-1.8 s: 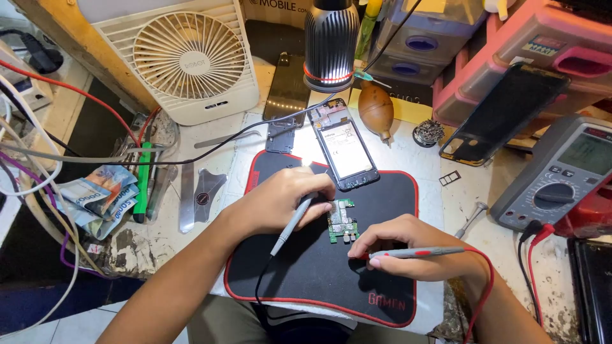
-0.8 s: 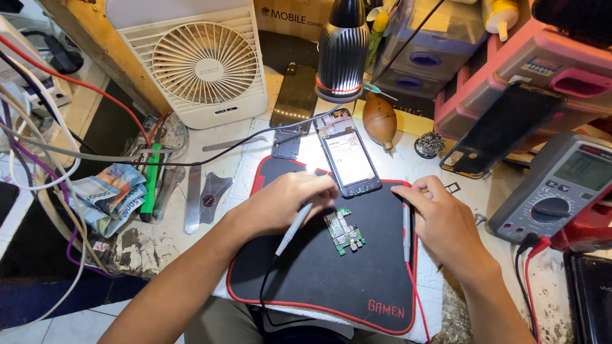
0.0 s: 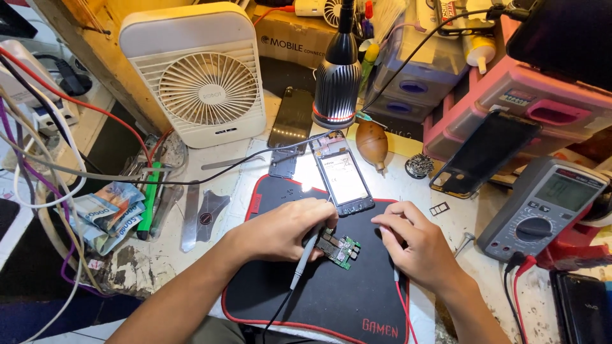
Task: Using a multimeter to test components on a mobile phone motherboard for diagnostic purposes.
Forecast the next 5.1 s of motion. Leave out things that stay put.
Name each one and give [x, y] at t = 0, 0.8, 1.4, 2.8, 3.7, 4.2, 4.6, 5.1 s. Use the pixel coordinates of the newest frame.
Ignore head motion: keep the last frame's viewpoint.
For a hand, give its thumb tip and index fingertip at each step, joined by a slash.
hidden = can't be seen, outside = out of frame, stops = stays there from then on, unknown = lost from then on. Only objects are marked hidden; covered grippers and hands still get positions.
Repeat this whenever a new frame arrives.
left hand: [320, 257]/[328, 231] [328, 267]/[329, 230] [328, 265]/[329, 227] [323, 259]/[328, 227] [329, 263]/[327, 231] stops
right hand: [382, 230]/[373, 222] [356, 248]/[354, 240] [353, 243]/[350, 238] [389, 214]/[385, 214] [356, 243]/[353, 236] [354, 242]/[354, 234] [354, 241]/[357, 237] [356, 240]/[361, 243]

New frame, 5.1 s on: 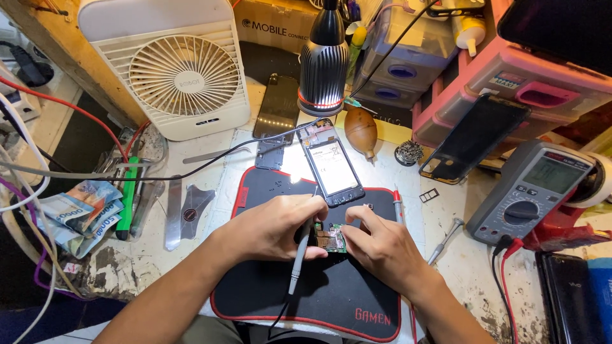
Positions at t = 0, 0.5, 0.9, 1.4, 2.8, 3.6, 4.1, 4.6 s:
grey multimeter probe with red lead: [399, 212] [399, 212] [398, 220] [397, 230] [400, 258] [392, 259] stops
grey multimeter probe with black lead: [301, 254] [298, 252] [297, 252] [296, 245] [297, 254] [285, 251] stops
tiny dark and copper camera module: [341, 228] [354, 227] [366, 219] [380, 210] stops
left hand: [324, 257]/[318, 224] [317, 254]/[321, 222] [311, 252]/[320, 219] [306, 247]/[316, 217] [288, 233]/[313, 228] [319, 251]/[324, 245] [320, 252]/[318, 253] [322, 252]/[315, 252]
right hand: [347, 231]/[352, 235] [356, 224]/[357, 224] [385, 215]/[386, 216] [404, 201]/[404, 191] [363, 248]/[352, 247] [356, 247]/[343, 246] stops

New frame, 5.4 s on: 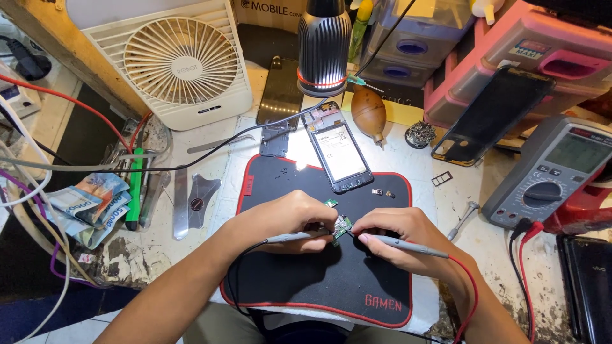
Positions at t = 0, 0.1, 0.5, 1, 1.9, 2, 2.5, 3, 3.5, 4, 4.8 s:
left hand: [328, 237]/[322, 239] [326, 237]/[321, 239] [329, 239]/[322, 239] [327, 238]/[322, 240] [333, 245]/[320, 240] [332, 245]/[318, 239] [334, 243]/[313, 235] [332, 243]/[317, 237] [324, 239]/[312, 232] stops

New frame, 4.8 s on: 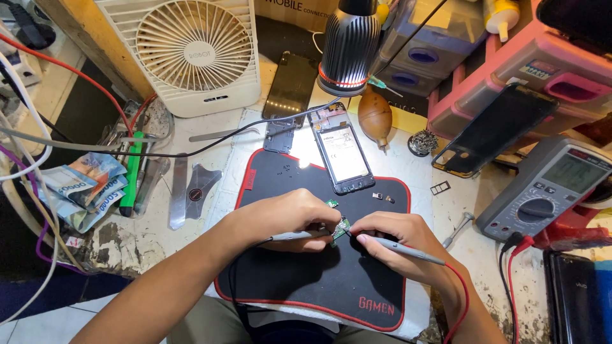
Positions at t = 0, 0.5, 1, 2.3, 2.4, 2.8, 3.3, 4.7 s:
left hand: [320, 239]/[312, 233] [323, 240]/[314, 234] [326, 240]/[323, 238] [327, 242]/[326, 241] [326, 242]/[324, 240] [323, 241]/[313, 234] [322, 241]/[313, 234] [329, 235]/[324, 238]

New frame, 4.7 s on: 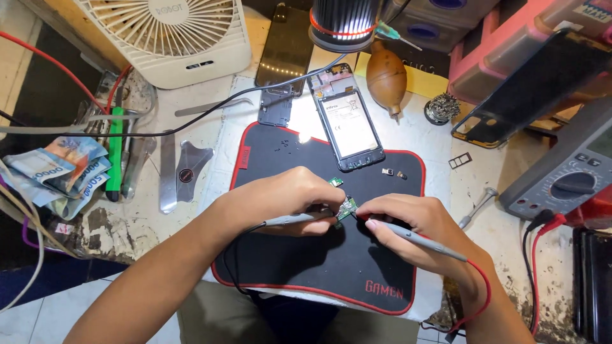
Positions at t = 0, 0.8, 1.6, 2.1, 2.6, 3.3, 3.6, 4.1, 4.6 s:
grey multimeter probe with red lead: [415, 237] [405, 248] [405, 249] [405, 251] stops
left hand: [332, 220]/[326, 223] [323, 219]/[313, 215] [324, 221]/[314, 217] [325, 222]/[315, 221] [330, 226]/[322, 225] stops
right hand: [373, 219]/[357, 217] [359, 231]/[354, 220] stops

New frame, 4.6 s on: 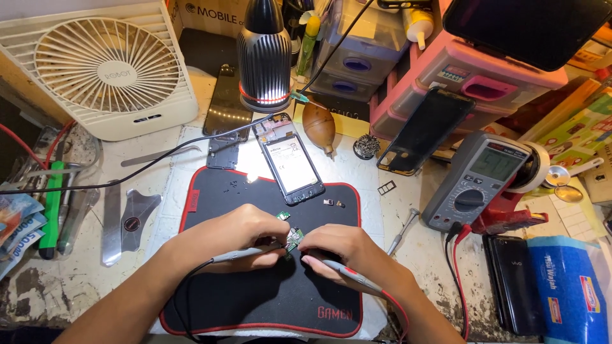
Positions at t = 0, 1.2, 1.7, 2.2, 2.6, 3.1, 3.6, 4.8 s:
grey multimeter probe with red lead: [346, 271] [345, 271] [345, 270] [344, 269] [343, 269] [346, 268] [345, 268] [359, 260]
grey multimeter probe with black lead: [242, 253] [242, 254] [242, 253] [244, 251] [244, 250] [245, 251] [244, 252] [230, 239]
left hand: [279, 253]/[269, 253] [275, 252]/[269, 254] [278, 255]/[269, 253] [271, 252]/[260, 249] [271, 252]/[262, 249] [270, 253]/[263, 251] [270, 253]/[261, 249] [272, 224]/[283, 219]
right hand: [305, 257]/[299, 253] [306, 256]/[298, 252] [305, 257]/[298, 253] [302, 257]/[295, 252] [303, 256]/[295, 251] [303, 256]/[296, 251] [302, 258]/[297, 251] [325, 229]/[311, 228]

